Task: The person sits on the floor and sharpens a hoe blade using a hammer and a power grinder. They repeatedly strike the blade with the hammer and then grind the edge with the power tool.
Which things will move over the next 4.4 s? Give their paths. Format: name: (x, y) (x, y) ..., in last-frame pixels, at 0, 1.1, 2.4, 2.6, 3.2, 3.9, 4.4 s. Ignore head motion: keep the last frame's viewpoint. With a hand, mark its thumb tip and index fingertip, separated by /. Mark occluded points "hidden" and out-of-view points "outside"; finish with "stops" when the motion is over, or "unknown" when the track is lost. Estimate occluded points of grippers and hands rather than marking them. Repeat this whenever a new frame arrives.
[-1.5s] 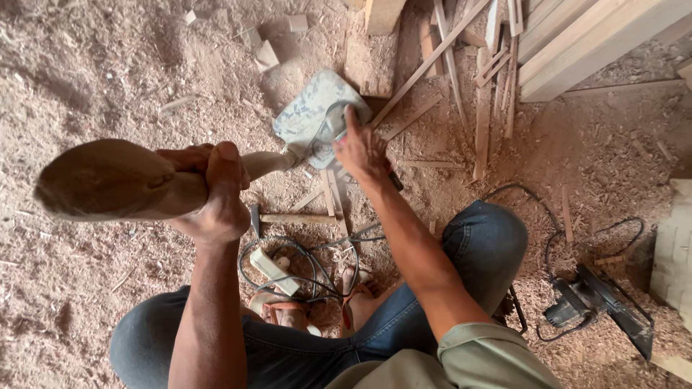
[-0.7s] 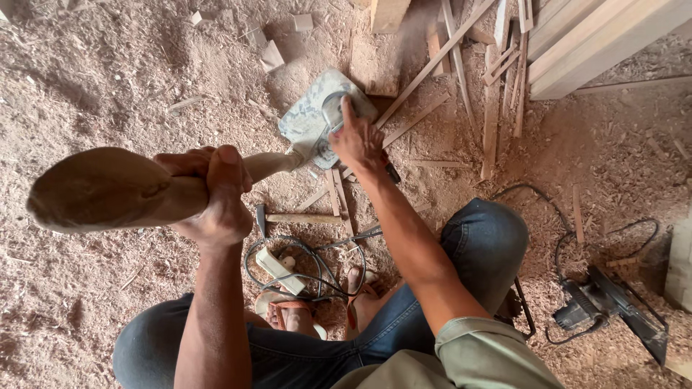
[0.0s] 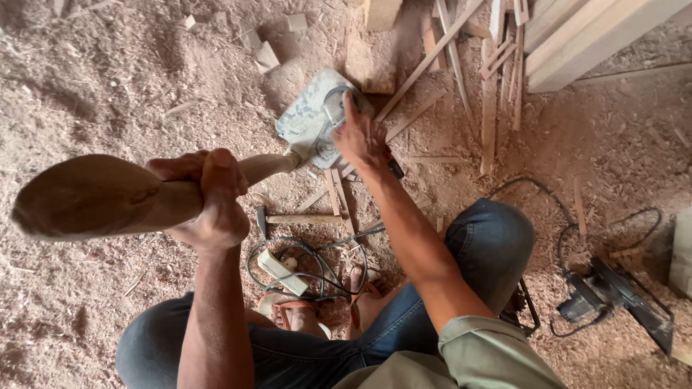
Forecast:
hoe with wooden handle: (182, 200) (197, 191) (252, 96) (252, 135) (231, 168) (303, 147) (308, 151)
angle grinder: (343, 115) (357, 121) (367, 149) (353, 160) (332, 189) (301, 187) (303, 185)
left hand: (219, 163)/(191, 142) (212, 155)/(210, 149) (288, 93)/(266, 74) (317, 127)/(283, 138) (277, 147)/(268, 162) (339, 155)/(314, 140) (347, 159)/(322, 144)
right hand: (335, 131)/(350, 91) (342, 137)/(361, 103) (361, 163)/(381, 124) (345, 175)/(363, 137) (325, 200)/(335, 173) (310, 213)/(324, 205) (312, 208)/(325, 197)

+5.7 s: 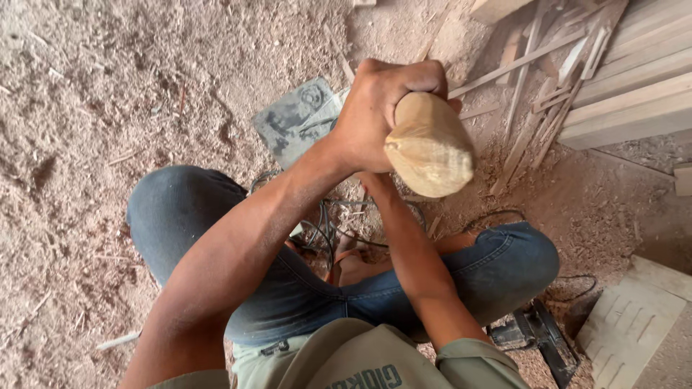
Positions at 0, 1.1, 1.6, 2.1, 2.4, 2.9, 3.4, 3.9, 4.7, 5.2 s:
hoe with wooden handle: (417, 115) (417, 116) (415, 109) (419, 95) (408, 97) (427, 91) (399, 66) (439, 115) (419, 108) (424, 105)
angle grinder: hidden (312, 136) (314, 132) (316, 133) (295, 146) (332, 147) (371, 149) hidden hidden hidden
left hand: (461, 118)/(432, 116) (461, 107)/(428, 118) (458, 101)/(425, 112) (463, 93)/(429, 100) (461, 91)/(424, 99) (457, 120)/(449, 88) (461, 78)/(446, 72) (474, 105)/(449, 114) (466, 96)/(444, 110) (468, 92)/(448, 106)
right hand: (338, 144)/(353, 128) (323, 159)/(337, 146) (321, 158)/(334, 146) (317, 159)/(331, 149) (301, 170)/(315, 161) (330, 159)/(342, 152) (360, 158)/(387, 130) (332, 153)/(347, 136) (313, 150)/(320, 136) (314, 147)/(323, 131)

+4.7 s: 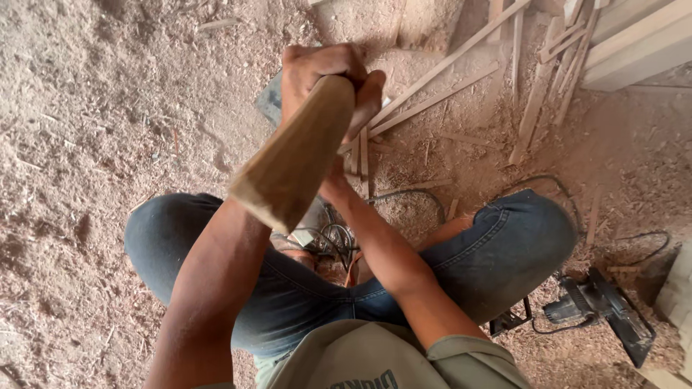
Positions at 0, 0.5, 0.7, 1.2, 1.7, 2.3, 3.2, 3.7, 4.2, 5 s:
hoe with wooden handle: (328, 103) (331, 98) (328, 102) (341, 100) (370, 91) (370, 82) (376, 68) (361, 66) (367, 70) (364, 58)
angle grinder: hidden hidden hidden hidden hidden hidden hidden (299, 143) (323, 126) (318, 124)
left hand: (376, 74)/(356, 97) (377, 69)/(357, 92) (376, 75)/(354, 96) (385, 76)/(363, 97) (396, 94)/(375, 91) (400, 94)/(380, 84) (413, 98)/(393, 80) (397, 105)/(384, 78) (389, 86)/(384, 76) (384, 78)/(391, 50)
right hand: (298, 157)/(302, 142) (298, 154)/(304, 136) (310, 137)/(318, 120) (326, 131)/(333, 113) (312, 137)/(320, 118) (312, 148)/(321, 130) (294, 139)/(308, 140) (293, 152)/(306, 139) (315, 128)/(326, 125) (310, 129)/(323, 117)

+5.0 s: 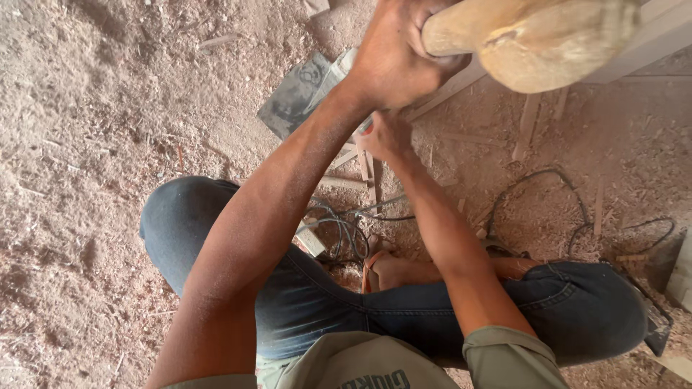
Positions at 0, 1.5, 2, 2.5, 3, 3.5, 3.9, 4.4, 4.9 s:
hoe with wooden handle: (449, 32) (444, 33) (439, 34) (440, 34) (435, 34) (431, 37) (435, 35) (427, 47) (428, 50)
angle grinder: (364, 128) hidden hidden (297, 114) (379, 161) (384, 162) (288, 108) (360, 126) (296, 102)
left hand: (468, 51)/(479, 21) (473, 56)/(470, 24) (472, 65)/(470, 35) (473, 61)/(474, 23) (468, 62)/(474, 18) (465, 67)/(468, 22) (468, 69)/(464, 36) (465, 80)/(460, 45) (465, 91)/(463, 47)
right hand: (356, 132)/(369, 121) (316, 140)/(322, 126) (305, 130)/(312, 113) (304, 128)/(311, 115) (311, 136)/(315, 117) (315, 130)/(325, 115) (296, 109)/(307, 105) (303, 108)/(302, 108) (310, 115)/(315, 116)

